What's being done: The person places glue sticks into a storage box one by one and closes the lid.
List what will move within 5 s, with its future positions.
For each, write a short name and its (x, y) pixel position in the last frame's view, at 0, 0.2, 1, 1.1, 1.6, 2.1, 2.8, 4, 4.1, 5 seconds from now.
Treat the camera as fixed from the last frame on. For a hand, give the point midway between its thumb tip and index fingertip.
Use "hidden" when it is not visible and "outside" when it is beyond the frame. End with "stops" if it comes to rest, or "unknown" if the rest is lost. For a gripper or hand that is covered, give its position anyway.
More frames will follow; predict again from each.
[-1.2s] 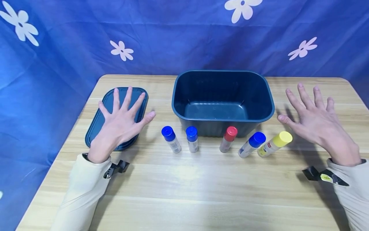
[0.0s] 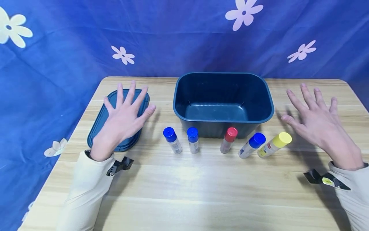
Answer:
left hand: (140, 95) (145, 88) (162, 94) (162, 96) (162, 98) (161, 98) (164, 100) stops
right hand: (277, 101) (282, 101) (286, 123) (282, 127) (274, 135) (273, 140) (273, 141) (271, 141) (269, 142) (269, 138)

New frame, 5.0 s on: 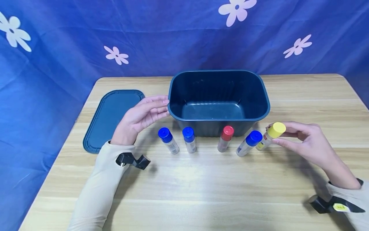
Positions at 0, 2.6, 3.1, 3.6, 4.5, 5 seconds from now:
yellow-capped glue stick: (270, 136) (287, 108) (282, 104) (288, 98) (279, 90) (268, 90)
right hand: (266, 136) (285, 101) (280, 96) (286, 89) (280, 81) (269, 82)

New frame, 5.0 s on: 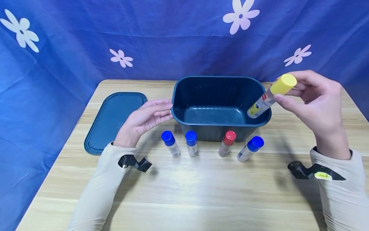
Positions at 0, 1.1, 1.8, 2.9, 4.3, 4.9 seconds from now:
yellow-capped glue stick: (271, 96) (256, 95) (247, 95) (238, 108) stops
right hand: (271, 88) (254, 88) (243, 85) (232, 100) (255, 91) (268, 130)

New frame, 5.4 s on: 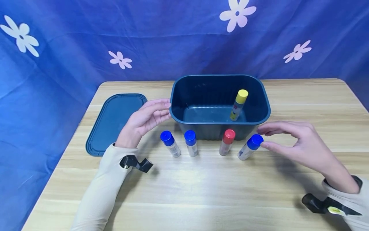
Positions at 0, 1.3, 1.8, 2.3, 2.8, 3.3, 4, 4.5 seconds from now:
blue-capped glue stick: (250, 147) (254, 145) (258, 142) (263, 137) (267, 132) (265, 127) (261, 114) (259, 108)
right hand: (253, 137) (254, 139) (257, 134) (263, 128) (267, 120) (265, 114) (261, 98) (260, 89)

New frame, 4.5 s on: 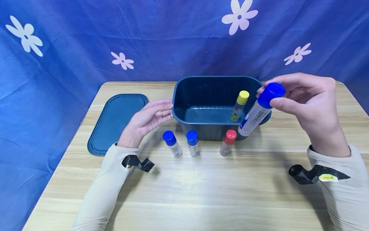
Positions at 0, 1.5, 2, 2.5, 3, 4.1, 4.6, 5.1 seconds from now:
blue-capped glue stick: (260, 110) (243, 96) (232, 95) (229, 98) (223, 104) stops
right hand: (262, 91) (242, 78) (227, 82) (219, 87) (214, 95) (215, 97) (215, 96) (217, 91)

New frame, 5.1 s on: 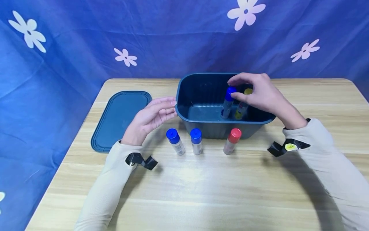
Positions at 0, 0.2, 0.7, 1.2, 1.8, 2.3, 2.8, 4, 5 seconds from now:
red-capped glue stick: (232, 141) (232, 141) (232, 141) (232, 141) (232, 141) (232, 142) (230, 144) (229, 150) (244, 123)
right hand: (222, 88) (236, 79) (246, 113) (242, 131) (229, 138) (224, 140) (221, 141) (223, 142) (239, 106)

